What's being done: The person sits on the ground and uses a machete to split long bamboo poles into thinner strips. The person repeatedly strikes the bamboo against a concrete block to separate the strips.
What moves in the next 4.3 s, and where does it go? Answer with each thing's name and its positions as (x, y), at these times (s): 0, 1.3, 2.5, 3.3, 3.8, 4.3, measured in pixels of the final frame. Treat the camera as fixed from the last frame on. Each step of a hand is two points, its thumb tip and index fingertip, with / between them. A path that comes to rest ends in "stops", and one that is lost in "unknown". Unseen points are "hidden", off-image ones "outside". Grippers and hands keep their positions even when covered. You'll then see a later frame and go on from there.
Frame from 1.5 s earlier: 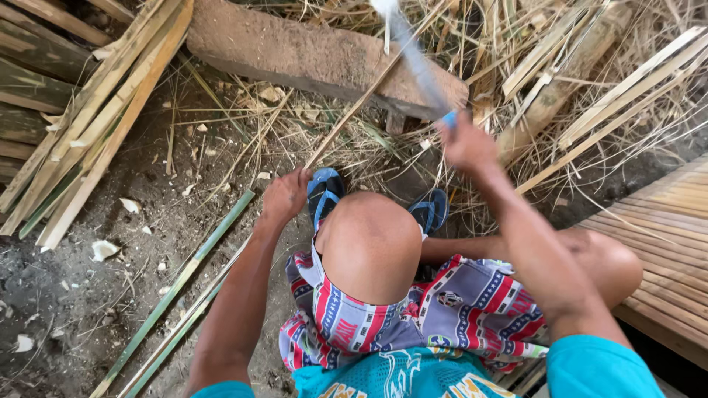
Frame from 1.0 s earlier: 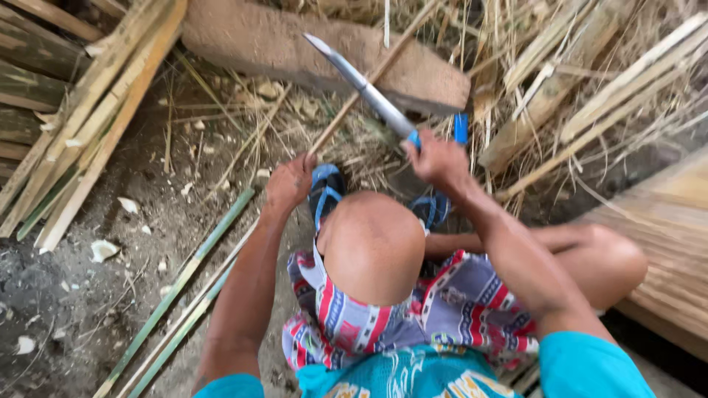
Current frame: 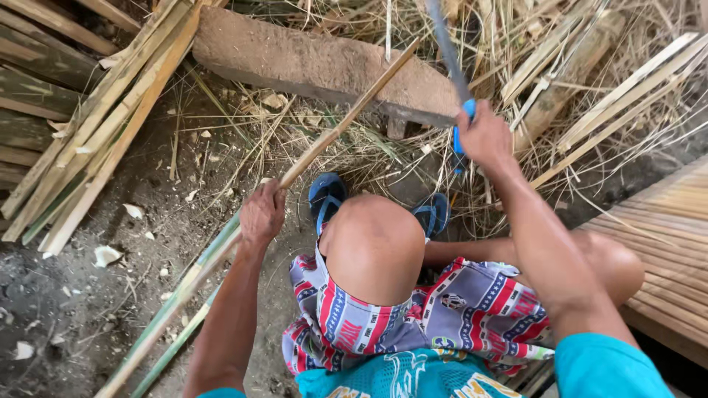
machete with blue handle: (454, 66) (381, 104) (430, 100) (408, 77) (333, 133) (334, 114)
long pale bamboo strip: (260, 212) (152, 107) (330, 58) (330, 90) (339, 96) (343, 84)
left hand: (281, 189)/(277, 181) (327, 91)/(319, 79) (317, 136)/(313, 137) (308, 166)/(311, 174) (311, 180)/(311, 192) (326, 152)/(327, 157)
right hand: (462, 109)/(472, 116) (409, 162)/(419, 151) (422, 150)/(432, 146) (428, 141)/(440, 128) (366, 165)/(383, 150) (374, 145)/(394, 135)

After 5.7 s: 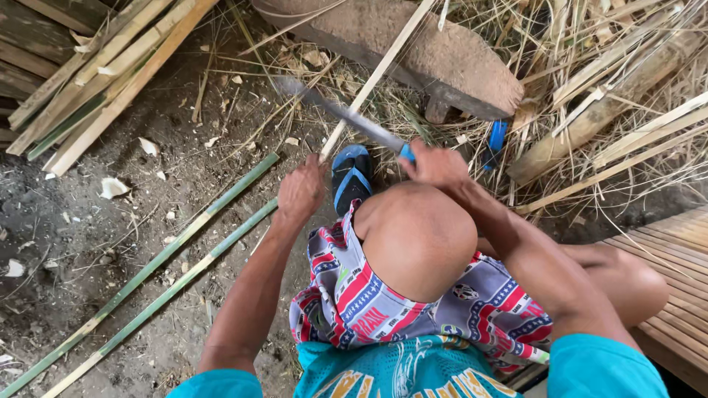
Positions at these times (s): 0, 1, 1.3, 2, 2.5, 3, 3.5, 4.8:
machete with blue handle: (360, 123) (433, 59) (458, 55) (451, 52) (375, 113) (419, 69) (392, 99) (356, 149)
long pale bamboo strip: (360, 99) (362, 110) (375, 99) (360, 102) (320, 145) (304, 169) (316, 164) (315, 155)
left hand: (326, 164)/(314, 163) (311, 179)/(309, 181) (372, 124)/(355, 115) (365, 105)/(364, 115) (327, 157)/(325, 154) (305, 178)/(297, 176) (322, 154)/(316, 160) (324, 162)/(321, 164)
right hand: (395, 168)/(413, 159) (459, 105)/(471, 111) (471, 98)/(484, 108) (466, 96)/(477, 101) (422, 140)/(436, 128) (457, 123)/(477, 120) (421, 146)/(442, 141) (410, 168)/(429, 162)

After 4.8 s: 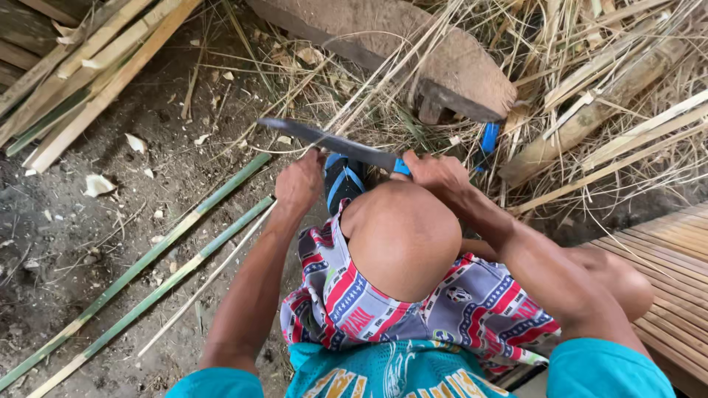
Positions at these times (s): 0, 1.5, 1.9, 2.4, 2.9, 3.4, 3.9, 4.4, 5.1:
machete with blue handle: (348, 148) (377, 106) (464, 64) (458, 58) (502, 56) (462, 63) (459, 64) (463, 62) (372, 127)
long pale bamboo strip: (308, 155) (320, 157) (294, 186) (290, 188) (289, 178) (290, 183) (293, 184) (294, 184) (300, 177)
left hand: (317, 161)/(314, 163) (357, 122)/(355, 110) (334, 152)/(328, 125) (308, 175)/(302, 178) (304, 176)/(304, 177) (319, 165)/(319, 168) (320, 164)/(313, 158) (324, 157)/(314, 163) (334, 142)/(329, 152)
right hand: (402, 166)/(421, 160) (421, 146)/(439, 144) (481, 109)/(492, 114) (476, 108)/(477, 98) (498, 106)/(509, 112) (462, 111)/(475, 117) (468, 108)/(490, 109) (472, 112)/(489, 117) (414, 169)/(431, 161)

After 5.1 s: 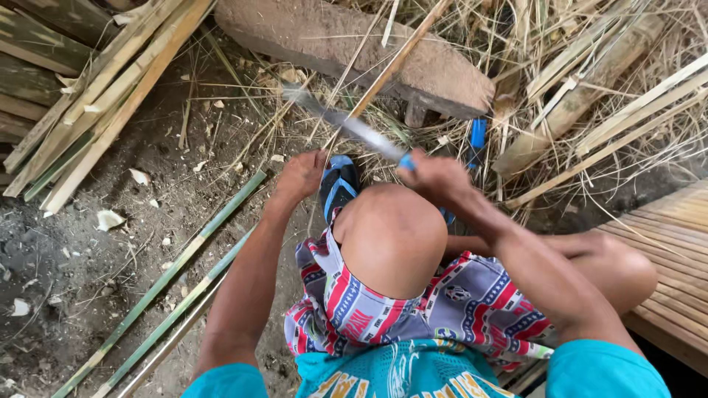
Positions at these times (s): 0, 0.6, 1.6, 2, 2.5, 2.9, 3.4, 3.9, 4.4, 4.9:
machete with blue handle: (360, 130) (468, 50) (464, 52) (402, 77) (360, 120) (477, 59) (401, 140) (380, 87) (357, 141) (351, 147)
long pale bamboo strip: (294, 186) (285, 196) (308, 183) (281, 195) (283, 191) (270, 202) (274, 196) (282, 198) (273, 194) (285, 194)
left hand: (324, 149)/(321, 159) (319, 160)/(317, 170) (354, 128)/(351, 133) (300, 179)/(295, 172) (313, 157)/(304, 161) (298, 172)/(289, 176) (305, 141)/(296, 130) (321, 164)/(318, 167) (302, 184)/(297, 187) (313, 163)/(311, 160)
right hand: (405, 168)/(422, 158) (483, 95)/(498, 101) (470, 99)/(484, 103) (436, 122)/(451, 123) (396, 164)/(416, 157) (486, 100)/(502, 106) (439, 175)/(457, 163) (410, 132)/(429, 136) (413, 145)/(430, 142) (397, 170)/(414, 159)

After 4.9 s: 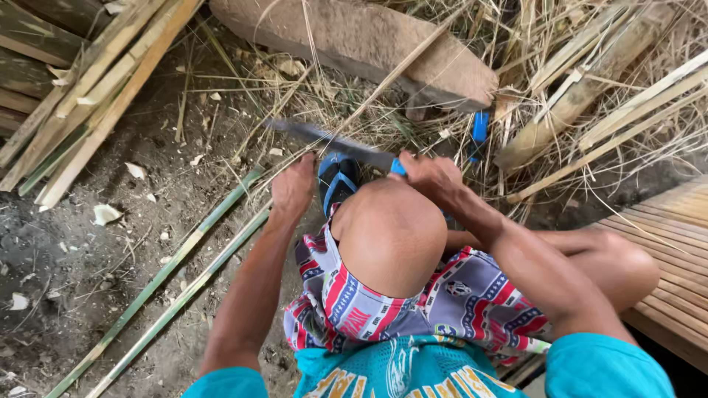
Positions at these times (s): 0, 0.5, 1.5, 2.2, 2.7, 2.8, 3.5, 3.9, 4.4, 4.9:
machete with blue handle: (348, 146) (464, 59) (492, 49) (439, 62) (461, 56) (399, 94) (485, 51) (382, 104) (517, 58) (377, 103)
long pale bamboo strip: (282, 193) (271, 204) (283, 194) (290, 197) (282, 202) (288, 197) (281, 194) (287, 191) (273, 198) (291, 193)
left hand: (310, 162)/(308, 159) (295, 187)/(288, 175) (308, 184)/(303, 167) (311, 177)/(309, 180) (300, 188)/(296, 185) (306, 181)/(303, 180) (303, 179)/(298, 163) (326, 156)/(318, 154) (293, 190)/(288, 180) (330, 152)/(331, 154)
right hand: (395, 169)/(413, 157) (477, 106)/(494, 109) (496, 90)/(510, 99) (467, 108)/(488, 110) (471, 107)/(488, 109) (434, 143)/(452, 138) (490, 100)/(506, 105) (409, 156)/(429, 152) (508, 98)/(517, 110) (409, 154)/(426, 150)

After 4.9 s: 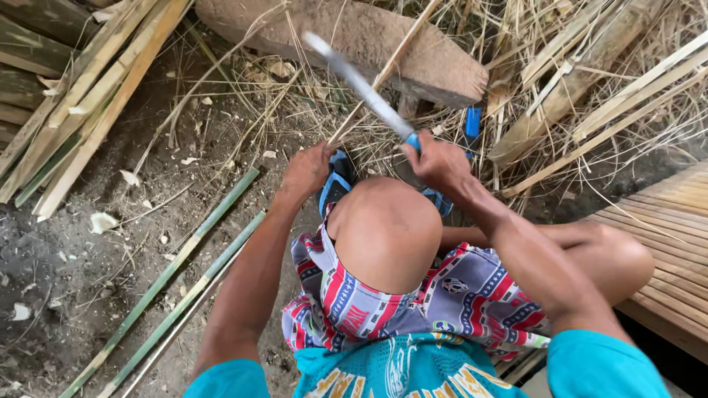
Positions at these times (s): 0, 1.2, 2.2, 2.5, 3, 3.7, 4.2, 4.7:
machete with blue handle: (371, 98) (378, 104) (484, 41) (406, 90) (400, 95) (528, 46) (468, 43) (387, 103)
long pale bamboo strip: (288, 190) (287, 188) (283, 189) (278, 188) (287, 175) (279, 186) stops
left hand: (326, 149)/(327, 151) (319, 163)/(323, 155) (318, 155)/(315, 150) (298, 172)/(296, 159) (343, 130)/(330, 131) (300, 171)/(290, 169) (308, 165)/(302, 168) (301, 169)/(300, 178)
right hand: (404, 149)/(421, 145) (429, 131)/(449, 128) (481, 90)/(495, 94) (434, 134)/(453, 131) (448, 130)/(465, 129) (522, 90)/(522, 103) (477, 102)/(495, 111) (426, 145)/(445, 133)

